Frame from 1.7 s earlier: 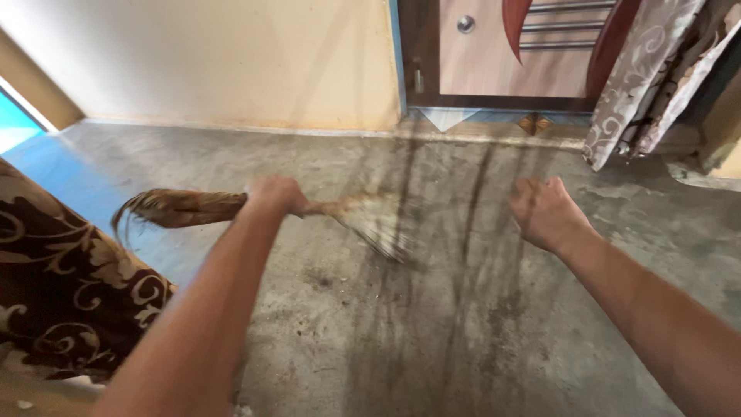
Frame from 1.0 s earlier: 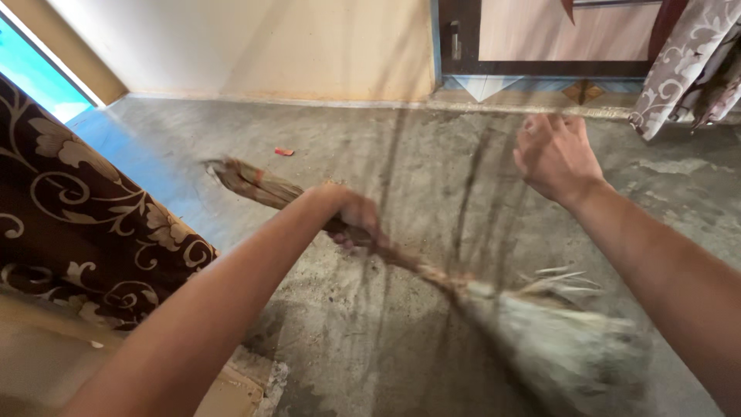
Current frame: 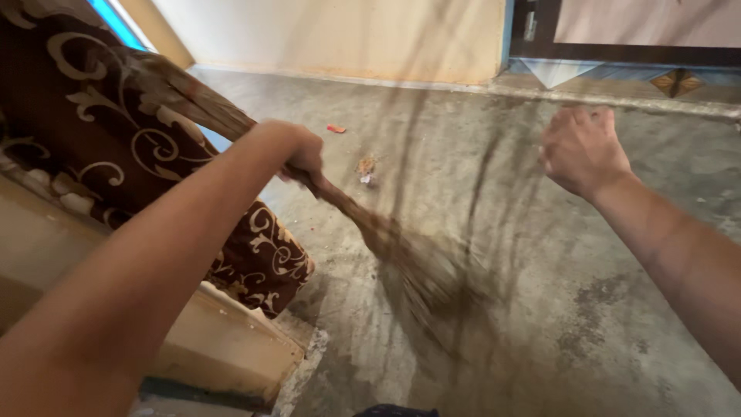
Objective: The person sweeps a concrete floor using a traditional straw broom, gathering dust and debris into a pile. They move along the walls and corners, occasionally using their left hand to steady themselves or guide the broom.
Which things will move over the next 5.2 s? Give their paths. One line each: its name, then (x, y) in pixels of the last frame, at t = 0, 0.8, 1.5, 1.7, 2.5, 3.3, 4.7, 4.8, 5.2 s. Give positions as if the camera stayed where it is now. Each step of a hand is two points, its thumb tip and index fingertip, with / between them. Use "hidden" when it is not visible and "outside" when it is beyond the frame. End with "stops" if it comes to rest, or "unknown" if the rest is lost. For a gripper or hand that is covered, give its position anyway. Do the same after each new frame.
straw broom: (324, 191) (395, 150) (482, 146) (590, 189) outside outside outside outside outside
left hand: (323, 189)/(301, 185) (419, 161)/(395, 145) (520, 159)/(485, 144) (610, 193)/(578, 193) outside outside (720, 210)/(680, 198) (722, 195)/(682, 184) (693, 170)/(661, 158)
right hand: (545, 150)/(554, 136) (625, 154)/(642, 148) (740, 171)/outside outside outside outside outside outside outside

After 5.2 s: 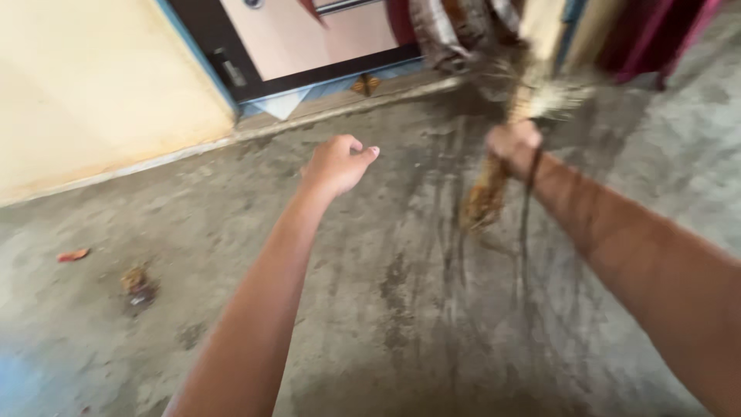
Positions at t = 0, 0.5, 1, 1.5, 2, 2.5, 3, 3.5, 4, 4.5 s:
straw broom: (509, 145) (452, 146) (410, 158) (440, 134) (331, 170) (319, 233) (251, 239) (205, 291) (126, 314) outside
left hand: (374, 151)/(357, 148) (311, 178)/(296, 176) (259, 211)/(247, 209) (209, 240)/(197, 236) (214, 242)/(204, 239) (252, 225)/(247, 235) (261, 238)/(264, 229) (230, 285)/(221, 300) (155, 299)/(164, 288) (11, 385)/(18, 374)
right hand: (486, 137)/(487, 142) (431, 148)/(433, 153) (399, 155)/(403, 159) (409, 141)/(412, 145) (315, 169)/(320, 175) (305, 234)/(311, 240) (310, 193)/(321, 186) (350, 199)/(352, 185) (323, 200)/(321, 177) (310, 213)/(315, 192)

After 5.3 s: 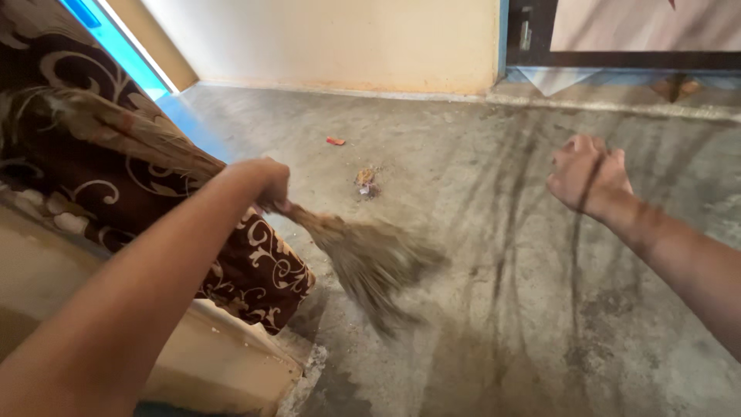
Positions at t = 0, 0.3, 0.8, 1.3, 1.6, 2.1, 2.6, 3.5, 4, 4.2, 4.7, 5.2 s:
straw broom: (266, 199) (243, 158) (309, 150) (382, 184) (356, 142) (359, 166) (400, 160) (396, 126) (393, 155) (386, 134) (382, 165) (390, 156)
left hand: (287, 209)/(273, 209) (300, 161)/(283, 171) (342, 147)/(336, 140) (397, 185)/(392, 186) (385, 129)/(380, 127) (392, 153)/(381, 153) (425, 153)/(415, 158) (427, 110)/(410, 111) (412, 139)/(402, 145) (397, 125)/(390, 133) (402, 163)/(396, 166) (404, 153)/(398, 151)
right hand: (554, 181)/(563, 167) (543, 175)/(555, 161) (533, 168)/(543, 145) (530, 146)/(534, 125) (509, 128)/(514, 116) (502, 103)/(504, 96) (521, 84)/(523, 72) (545, 83)/(554, 88) (520, 115)/(526, 108) (533, 119)/(539, 110) (528, 131)/(533, 121) (532, 127)/(534, 124)

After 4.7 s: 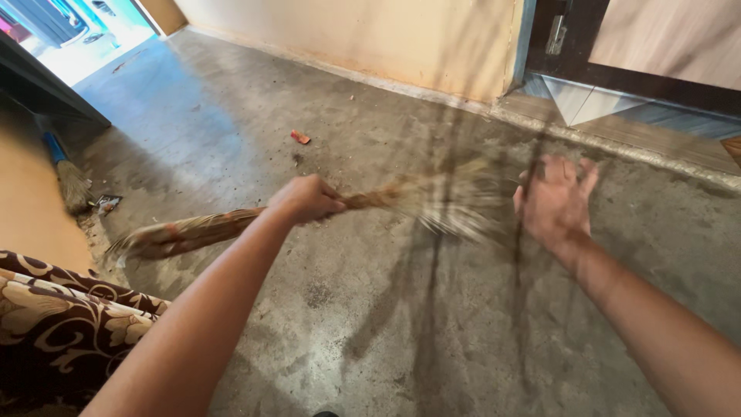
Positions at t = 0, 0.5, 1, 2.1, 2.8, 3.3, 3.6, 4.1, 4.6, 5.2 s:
straw broom: (318, 207) (323, 204) (246, 212) (249, 174) (379, 135) (332, 127) (320, 123) (277, 129) (373, 108) (318, 168)
brown floral curtain: (64, 330) (64, 330) (64, 330) (64, 330) (64, 330) (64, 330) (64, 330) (64, 330) (64, 330) outside
left hand: (344, 209)/(340, 209) (337, 206)/(338, 197) (279, 205)/(276, 199) (275, 175)/(280, 174) (405, 137)/(407, 133) (349, 113)/(349, 112) (341, 116)/(332, 122) (292, 111)/(285, 120) (350, 89)/(354, 110) (87, 413)/(102, 351)
right hand: (521, 195)/(532, 181) (525, 193)/(532, 187) (506, 197)/(512, 184) (476, 179)/(484, 160) (511, 132)/(520, 101) (474, 128)/(468, 115) (465, 122)/(469, 104) (394, 110)/(405, 109) (352, 97)/(360, 109) (302, 181)/(328, 181)

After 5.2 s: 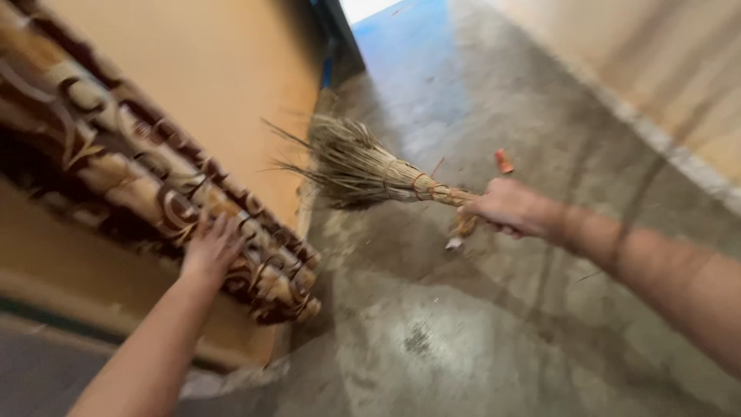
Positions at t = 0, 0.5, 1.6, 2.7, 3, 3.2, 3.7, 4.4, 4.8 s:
straw broom: (486, 206) (451, 270) (429, 219) (447, 227) (504, 184) (479, 193) (558, 186) (628, 205) (566, 180)
brown floral curtain: (139, 162) (123, 192) (90, 154) (32, 149) (52, 147) (69, 137) (124, 141) stops
brown clump of debris: (463, 227) (463, 227) (463, 227) (463, 227) (463, 227) (463, 227) (463, 227) (463, 227) (538, 118)
left hand: (216, 269)/(245, 232) (173, 233)/(171, 240) (191, 217)/(205, 191) (229, 229)/(233, 203) (268, 212)/(262, 176) (297, 201)/(282, 158) (328, 198)/(309, 164) (359, 195)/(339, 166) (350, 174)/(326, 146)
right hand: (461, 208)/(488, 225) (420, 301)/(454, 286) (380, 224)/(411, 223) (412, 260)/(438, 250) (451, 183)/(475, 171) (431, 206)/(475, 200) (499, 206)/(526, 188) (596, 233)/(629, 220) (515, 193)/(557, 199)

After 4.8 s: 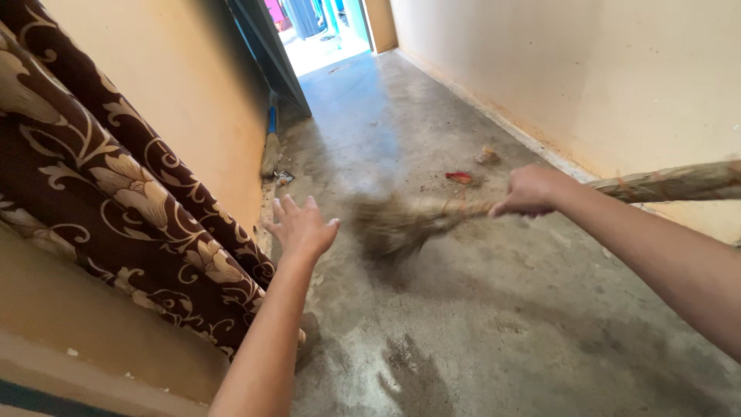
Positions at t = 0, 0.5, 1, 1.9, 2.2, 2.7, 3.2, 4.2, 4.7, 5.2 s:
straw broom: (533, 199) (505, 204) (564, 230) (502, 226) (559, 192) (598, 165) (577, 150) (457, 109) (413, 113) (362, 147)
left hand: (336, 222)/(307, 198) (326, 229)/(299, 205) (351, 222)/(325, 202) (344, 255)/(329, 221) (394, 209)/(382, 177) (436, 175)/(428, 147) (382, 136)/(381, 113) (317, 122)/(314, 108) (280, 120)/(268, 130) (257, 145)/(239, 153)
right hand: (492, 217)/(528, 217) (455, 205)/(472, 198) (539, 261)/(563, 247) (449, 220)/(457, 212) (523, 221)/(548, 213) (560, 167)/(562, 170) (544, 176)/(554, 163) (431, 127)/(451, 122) (388, 126)/(410, 121) (344, 170)/(359, 159)

